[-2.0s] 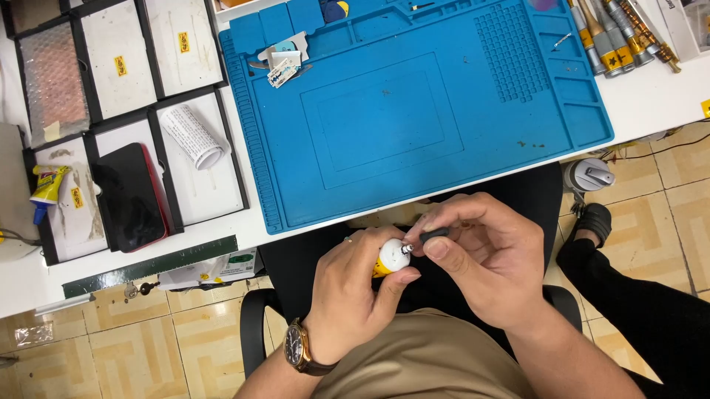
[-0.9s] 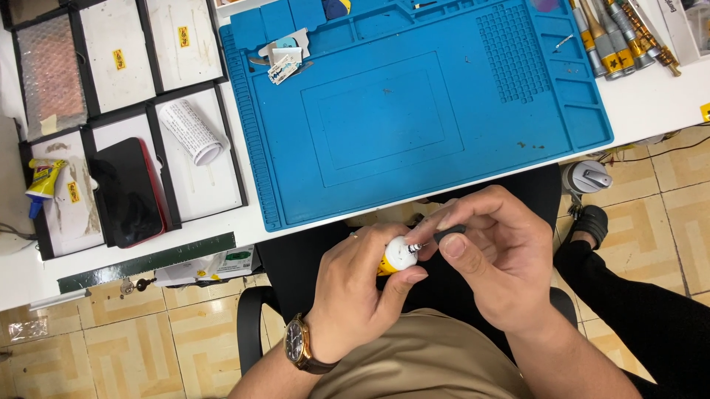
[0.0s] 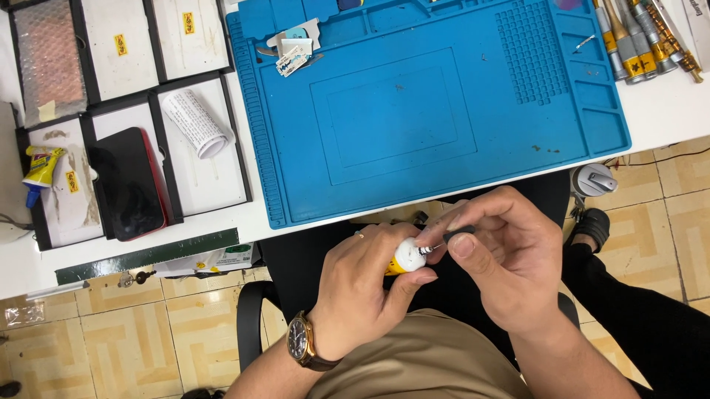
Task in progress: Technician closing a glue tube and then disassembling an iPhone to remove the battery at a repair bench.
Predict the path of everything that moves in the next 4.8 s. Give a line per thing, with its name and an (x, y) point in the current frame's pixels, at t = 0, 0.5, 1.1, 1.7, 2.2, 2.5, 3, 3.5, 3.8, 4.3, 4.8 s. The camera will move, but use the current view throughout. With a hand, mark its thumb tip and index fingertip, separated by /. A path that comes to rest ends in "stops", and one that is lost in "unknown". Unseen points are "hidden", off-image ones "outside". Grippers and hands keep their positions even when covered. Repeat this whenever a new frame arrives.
yellow and purple glue tube with white top: (404, 258) (406, 260) (401, 258) (401, 264) (403, 252) (414, 223) (464, 194) (423, 201) (403, 220) outside outside
small black glue cap: (459, 234) (461, 234) (457, 243) (435, 251) (428, 243) (434, 216) (509, 189) hidden hidden hidden hidden
left hand: (429, 275)/(415, 243) (430, 276)/(418, 247) (428, 275)/(414, 241) (431, 276)/(412, 240) (434, 268)/(410, 231) (438, 232)/(406, 198) (498, 219)/(478, 172) (457, 230)/(443, 183) (410, 235)/(402, 183) (275, 233)/(226, 193) (282, 202)/(249, 183)
right hand: (458, 241)/(455, 227) (459, 241)/(458, 227) (450, 255)/(457, 234) (430, 264)/(432, 247) (431, 245)/(435, 235) (442, 211)/(445, 227) (516, 192)/(521, 178) (519, 211)/(515, 243) (511, 248)/(491, 263) outside outside

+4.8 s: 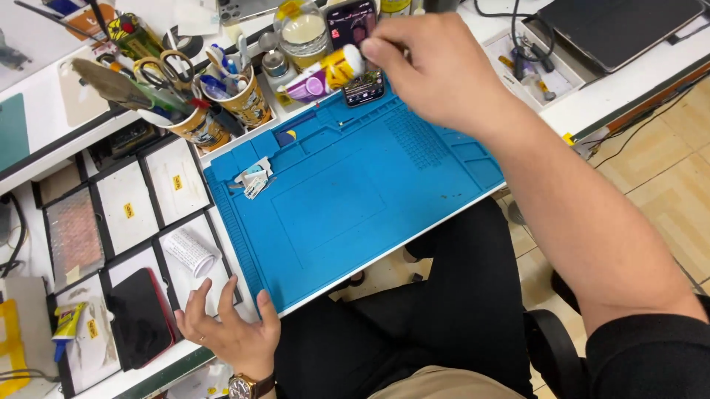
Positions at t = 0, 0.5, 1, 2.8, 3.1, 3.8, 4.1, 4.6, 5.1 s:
yellow and purple glue tube with white top: (324, 75) hidden hidden outside hidden hidden hidden hidden hidden
red iPhone with loose screen: (141, 318) (141, 318) (141, 318) (141, 318) (141, 318) (132, 304) (120, 314) (222, 253) (298, 168)
left hand: (259, 289)/(233, 282) (251, 286)/(234, 282) (248, 285)/(236, 281) (241, 289)/(237, 285) (240, 287)/(225, 278) (157, 309)/(94, 304) (139, 317)/(81, 294) (223, 278)/(226, 221) (315, 189)/(292, 146)
right hand: (370, 38)/(396, 71) outside unknown

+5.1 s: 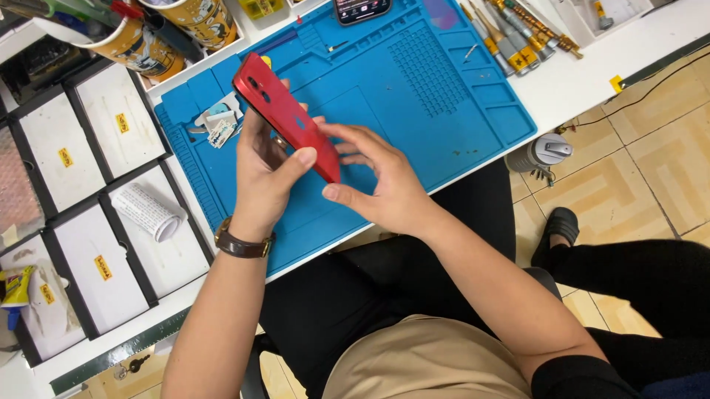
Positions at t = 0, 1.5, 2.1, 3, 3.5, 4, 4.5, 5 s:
red iPhone with loose screen: (287, 119) (306, 106) (334, 149) (350, 138) (328, 148) (312, 152) (316, 148) (324, 138)
left hand: (311, 150)/(278, 87) (278, 128)/(298, 103) (289, 136)/(325, 145) (272, 142)/(296, 126) (304, 152)/(301, 139) (282, 135)/(292, 135) (281, 134)/(289, 126) (289, 141)/(293, 127)
right hand: (323, 189)/(321, 127) (353, 152)/(332, 108) (343, 194)/(347, 147) (352, 212)/(381, 148) (332, 223)/(348, 165) (326, 223)/(334, 170) (328, 218)/(339, 160) (337, 205)/(350, 148)

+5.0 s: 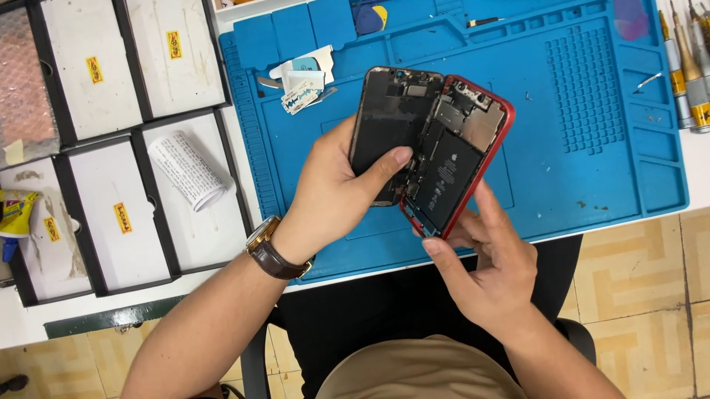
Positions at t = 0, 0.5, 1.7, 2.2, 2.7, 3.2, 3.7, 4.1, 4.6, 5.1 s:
red iPhone with loose screen: (444, 153) (447, 151) (461, 143) (462, 148) (457, 153) (461, 151) (434, 182) stops
left hand: (406, 150)/(406, 126) (374, 121)/(376, 153) (373, 134)/(412, 111) (357, 171)/(361, 131) (352, 126)/(377, 123) (359, 134)/(367, 123) (395, 164)/(434, 140) (393, 158)/(424, 153) (398, 170)/(425, 147) (400, 170)/(424, 145)
right hand: (431, 241)/(481, 181) (430, 240)/(479, 181) (467, 228)/(506, 151) (446, 244)/(496, 186) (435, 246)/(492, 197) (449, 241)/(500, 178) (433, 245)/(452, 189) (426, 254)/(482, 182) (472, 250)/(463, 198) (477, 279)/(451, 219)

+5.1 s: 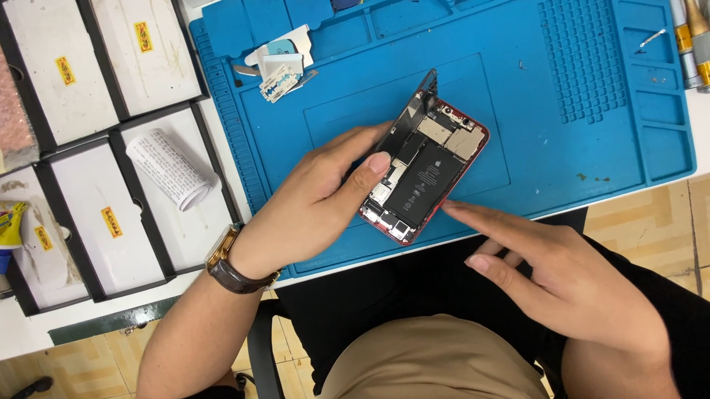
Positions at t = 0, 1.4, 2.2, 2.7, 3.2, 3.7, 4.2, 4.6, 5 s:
red iPhone with loose screen: (422, 170) (442, 175) (447, 169) (419, 161) (406, 152) (404, 154) (404, 144) (407, 152) (406, 153)
grey screwdriver with orange tape: hidden hidden outside (471, 206) (452, 194) (449, 198) hidden hidden hidden
left hand: (386, 157)/(412, 127) (401, 163)/(414, 141) (405, 157)/(422, 131) (380, 144)/(412, 134) (369, 142)/(406, 130) (371, 142)/(405, 127) (371, 151)/(382, 90) (364, 145)/(387, 92) (365, 145)/(387, 93)
right hand: (477, 264)/(447, 204) outside outside (457, 213)/(462, 190) (434, 200)/(448, 178) (423, 203)/(450, 180) (413, 186)/(397, 170) (445, 189)/(416, 194) (439, 198)/(402, 189)

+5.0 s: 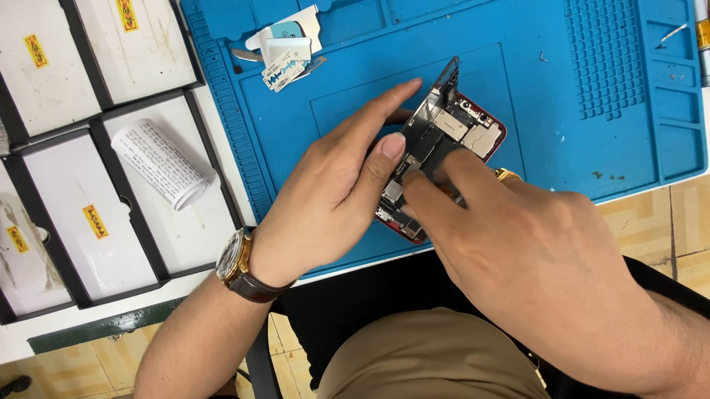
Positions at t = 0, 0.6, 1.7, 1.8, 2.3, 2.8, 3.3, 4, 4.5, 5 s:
red iPhone with loose screen: (438, 152) (441, 153) (457, 155) stops
grey screwdriver with orange tape: hidden hidden hidden hidden (601, 66) (583, 79) (542, 77) (568, 76) (613, 105) hidden
left hand: (397, 143)/(415, 83) (399, 145)/(416, 86) (415, 135)/(430, 95) (415, 137)/(428, 94) (420, 134)/(430, 95) (416, 134)/(428, 94) (408, 133)/(418, 97) (418, 140)/(437, 122) (415, 140)/(434, 128) (414, 140)/(432, 131)
right hand: (464, 199)/(425, 189) (463, 198)/(430, 182) (555, 90)/(534, 37) (555, 96)/(534, 40) (608, 68)/(608, 25) (602, 76)/(578, 36) (546, 86)/(564, 65) (563, 80)/(573, 70) (573, 76)/(580, 74) (558, 67)/(564, 67)

